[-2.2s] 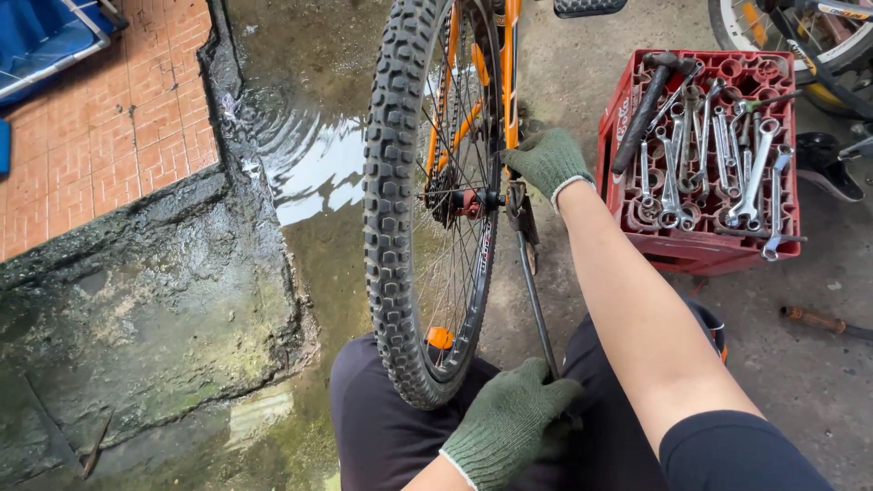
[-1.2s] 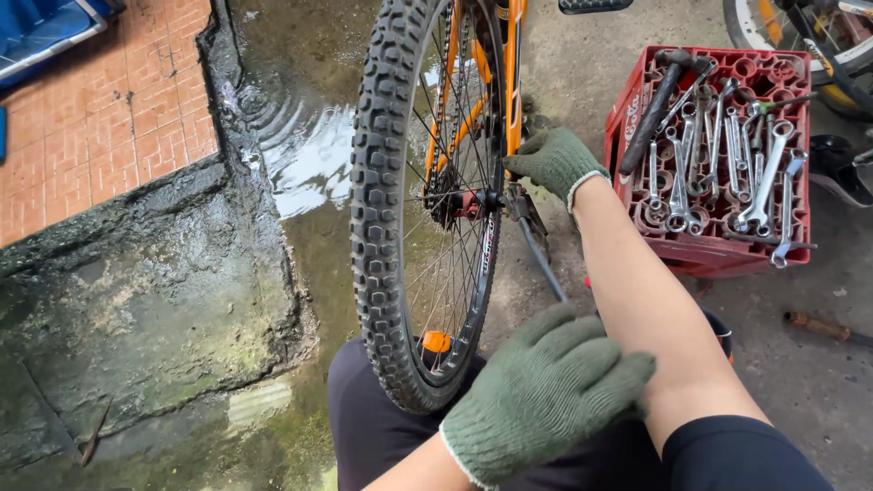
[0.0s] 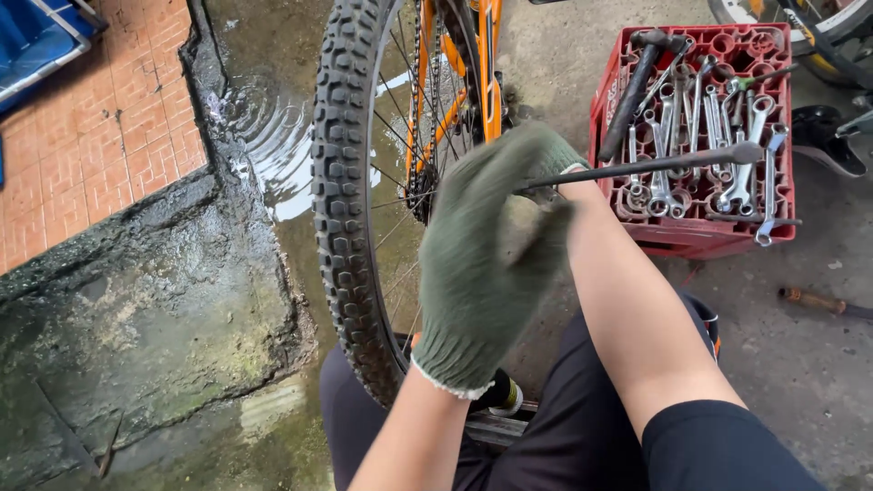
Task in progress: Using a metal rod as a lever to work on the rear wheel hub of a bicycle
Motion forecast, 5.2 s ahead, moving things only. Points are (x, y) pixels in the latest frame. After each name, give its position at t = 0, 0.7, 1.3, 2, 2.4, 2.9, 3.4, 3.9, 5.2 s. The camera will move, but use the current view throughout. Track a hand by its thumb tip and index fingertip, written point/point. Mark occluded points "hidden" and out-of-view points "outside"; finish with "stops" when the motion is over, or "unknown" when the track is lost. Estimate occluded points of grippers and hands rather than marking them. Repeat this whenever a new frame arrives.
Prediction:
dark metal kickstand rod: (634, 168) (628, 166) (561, 163) (572, 160) (590, 169) (536, 169) (540, 163) (548, 177) (520, 179)
small silver wrench: hidden (553, 216) (546, 217) (537, 217) (531, 221) (521, 225) (651, 273) (583, 201) (491, 220)
left hand: (607, 219)/(582, 128) (534, 202)/(524, 157) (528, 189)/(514, 164) (523, 180)/(515, 163) (536, 175)/(541, 160) (524, 179)/(521, 185) (535, 184)/(534, 183) (540, 195)/(533, 182) (517, 187)/(508, 179)
right hand: (487, 172)/(500, 161) (478, 156)/(486, 145) (473, 150)/(486, 139) (469, 156)/(481, 144) (474, 155)/(485, 143) (470, 177)/(477, 163) (678, 179)/(697, 160) (567, 221)/(569, 210) (502, 228)/(498, 201)

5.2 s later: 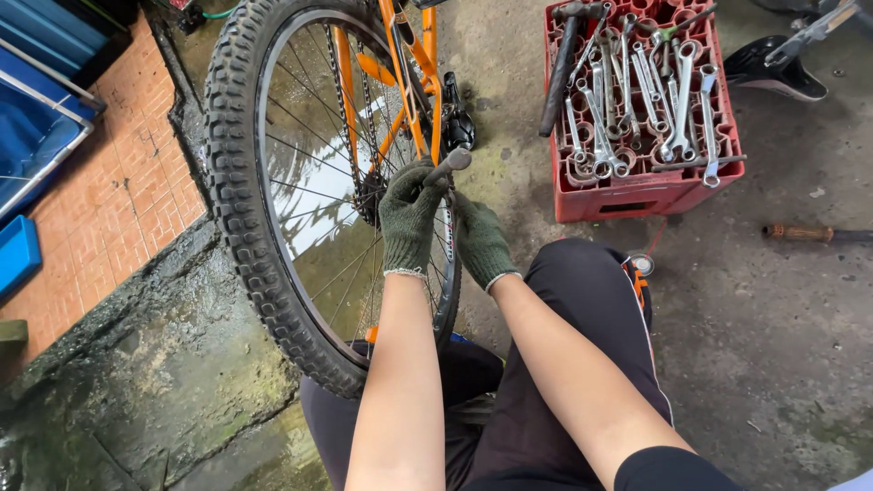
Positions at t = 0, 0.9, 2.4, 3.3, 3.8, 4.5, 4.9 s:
dark metal kickstand rod: (445, 168) (464, 167) (469, 167) stops
right hand: (461, 217)/(453, 193) (445, 218)/(444, 207) (461, 209)/(457, 196) (443, 210)/(439, 210) (460, 209)/(452, 188) (440, 214)/(435, 193) (448, 202)/(445, 207)

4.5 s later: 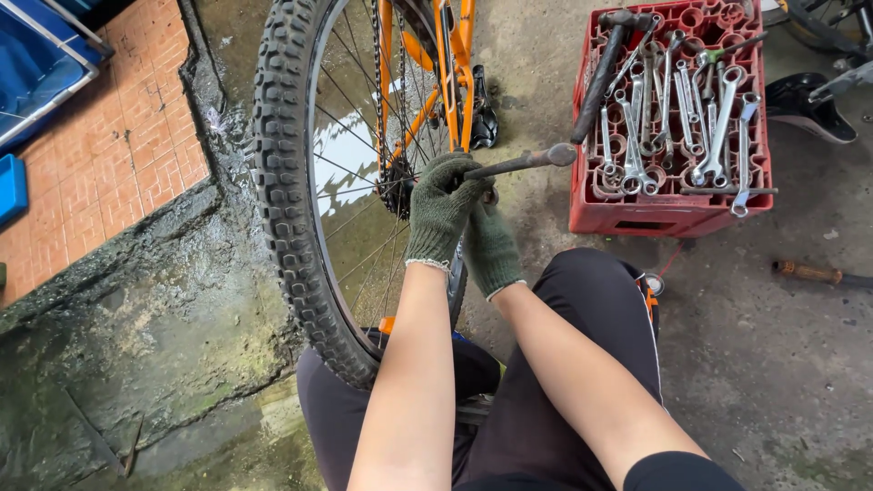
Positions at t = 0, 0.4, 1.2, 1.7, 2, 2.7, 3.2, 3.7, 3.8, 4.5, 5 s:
dark metal kickstand rod: (514, 164) (513, 165) (517, 162) (517, 166) (520, 165) (515, 163) (518, 159) (525, 161) (528, 163) (533, 159) (535, 158)
right hand: (465, 211)/(463, 189) (472, 200)/(468, 205) (473, 200)/(469, 198) (470, 191)/(473, 185) (470, 185)/(477, 172) (488, 174)/(492, 163) (493, 173)/(502, 161) (493, 161)/(506, 149) (500, 158)/(514, 145) (470, 183)/(474, 161) (462, 189)/(466, 168)

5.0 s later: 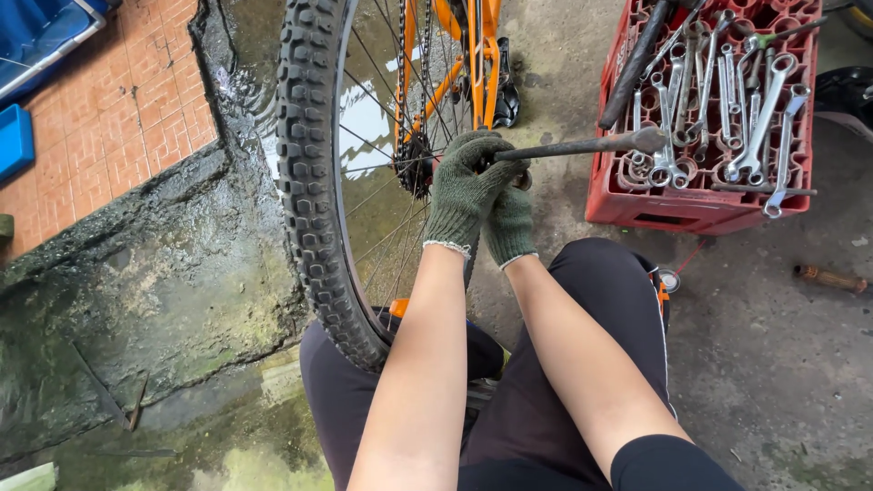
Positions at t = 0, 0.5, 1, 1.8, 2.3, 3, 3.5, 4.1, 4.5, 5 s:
dark metal kickstand rod: (573, 147) (574, 145) (566, 149) (573, 151) (572, 152) (571, 156) (573, 160) (568, 163) (573, 161) (561, 162)
right hand: (485, 174)/(492, 151) (485, 166)/(492, 145) (490, 166)/(498, 148) (498, 156)/(505, 140) (501, 162)/(507, 149) (513, 161)/(519, 148) (520, 153)/(527, 138) (493, 176)/(501, 165) (498, 175)/(501, 170) (503, 182)/(514, 151)

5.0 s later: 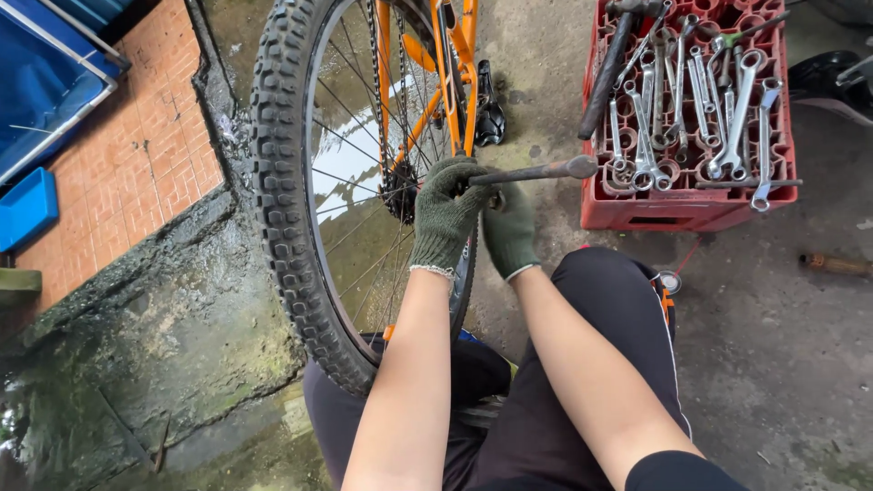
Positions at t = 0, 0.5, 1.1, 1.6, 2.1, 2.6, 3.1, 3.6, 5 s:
left hand: (494, 175)/(486, 164) (478, 163)/(478, 157) (485, 172)/(482, 166) (490, 173)/(487, 166) (476, 178)/(484, 169) (473, 168)/(476, 156) (486, 186)/(488, 182) (488, 172)/(478, 159) (478, 172)/(471, 166)
right hand: (484, 196)/(491, 166) (476, 192)/(477, 179) (486, 188)/(490, 165) (486, 181)/(489, 176) (505, 172)/(506, 163) (471, 194)/(477, 190) (518, 168)/(510, 167) (472, 187)/(476, 179) (473, 190)/(480, 174)

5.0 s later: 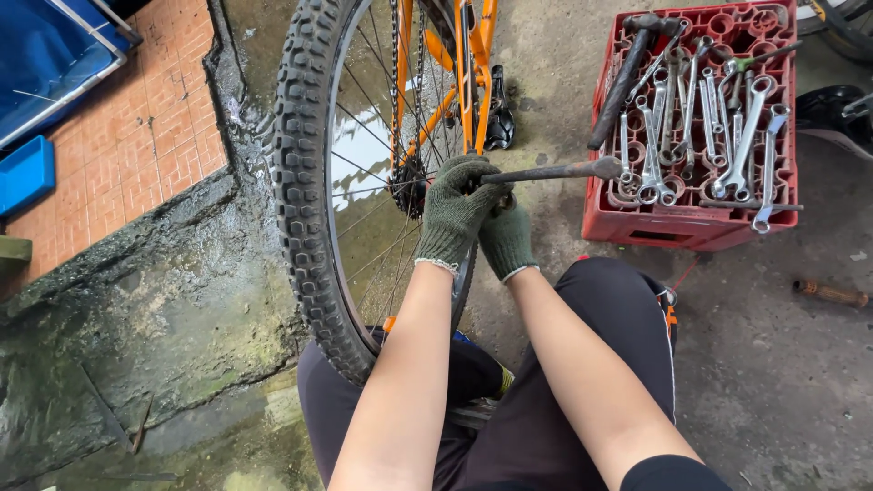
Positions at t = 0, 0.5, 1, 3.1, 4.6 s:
dark metal kickstand rod: (546, 172) (540, 174) (545, 179) (547, 173) (523, 176)
small silver wrench: hidden (500, 258) hidden hidden (482, 265)
left hand: (500, 172)/(493, 165) (497, 174)/(493, 161) (525, 184)/(492, 154) (470, 179)/(463, 154) (472, 180)/(463, 152)
right hand: (486, 191)/(494, 175) (493, 199)/(511, 168) (476, 200)/(484, 180) (459, 183)/(465, 160) (489, 189)/(472, 179)

